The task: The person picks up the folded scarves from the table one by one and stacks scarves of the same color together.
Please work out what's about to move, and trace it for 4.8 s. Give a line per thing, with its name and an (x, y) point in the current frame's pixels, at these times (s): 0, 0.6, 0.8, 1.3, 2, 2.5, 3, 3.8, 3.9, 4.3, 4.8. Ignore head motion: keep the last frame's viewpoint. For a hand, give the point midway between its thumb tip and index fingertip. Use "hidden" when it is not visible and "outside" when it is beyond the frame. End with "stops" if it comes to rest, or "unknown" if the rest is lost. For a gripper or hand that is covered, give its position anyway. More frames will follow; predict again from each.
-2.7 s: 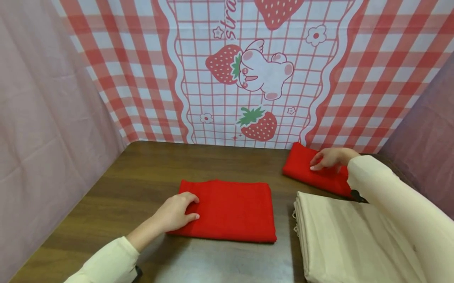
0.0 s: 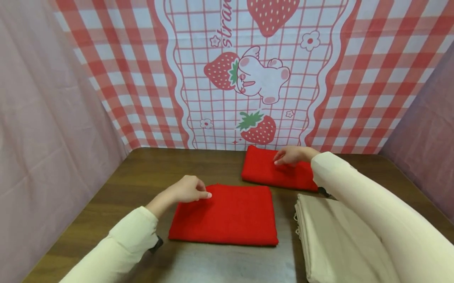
left hand: (213, 197) (234, 159) (239, 154) (248, 158) (252, 160) stops
right hand: (278, 163) (303, 156) (309, 157) (317, 166) (317, 168) (314, 166) (313, 166) (317, 165) (317, 164) (314, 165) (313, 164)

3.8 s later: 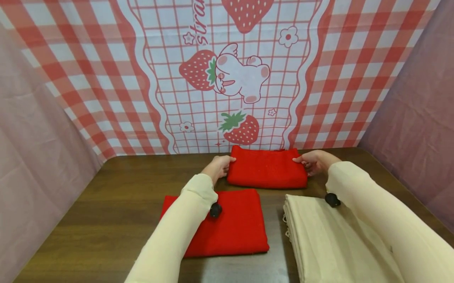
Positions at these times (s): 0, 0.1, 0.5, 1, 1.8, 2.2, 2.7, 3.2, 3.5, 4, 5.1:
folded red scarf: (267, 167) (267, 167) (266, 168) (267, 167) (266, 163) (264, 161) (263, 160) (261, 163) (261, 165) (261, 169) (254, 172)
right hand: (301, 162) (302, 161) (299, 163) (298, 161) (302, 152) (298, 150) (298, 148) (298, 150) (298, 151) (298, 153) (298, 155)

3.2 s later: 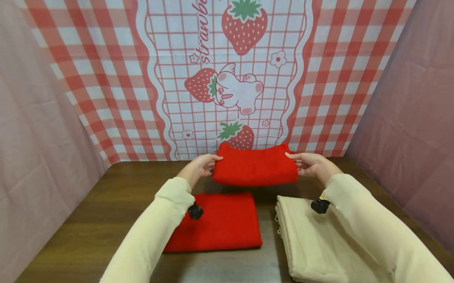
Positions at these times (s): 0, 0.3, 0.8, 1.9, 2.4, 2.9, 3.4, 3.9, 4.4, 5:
folded red scarf: (255, 166) (255, 168) (254, 170) (249, 173) (242, 176) (236, 177) (231, 179) (225, 179) (217, 181) (209, 186)
left hand: (227, 159) (226, 160) (224, 162) (218, 163) (211, 165) (205, 168) (199, 170) (193, 170) (184, 172) (176, 177)
right hand: (288, 156) (289, 157) (288, 158) (289, 161) (288, 162) (282, 163) (275, 164) (267, 164) (260, 166) (252, 169)

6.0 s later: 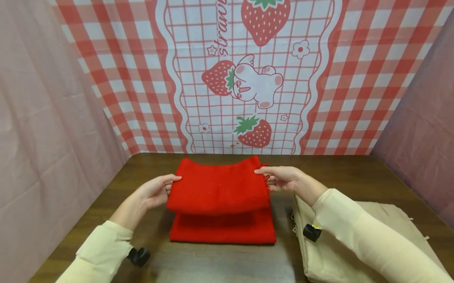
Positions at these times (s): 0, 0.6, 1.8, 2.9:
folded red scarf: (219, 187) (220, 194) (222, 201) (223, 205)
left hand: (186, 178) (186, 184) (188, 191) (190, 193)
right hand: (261, 173) (263, 178) (264, 186) (264, 192)

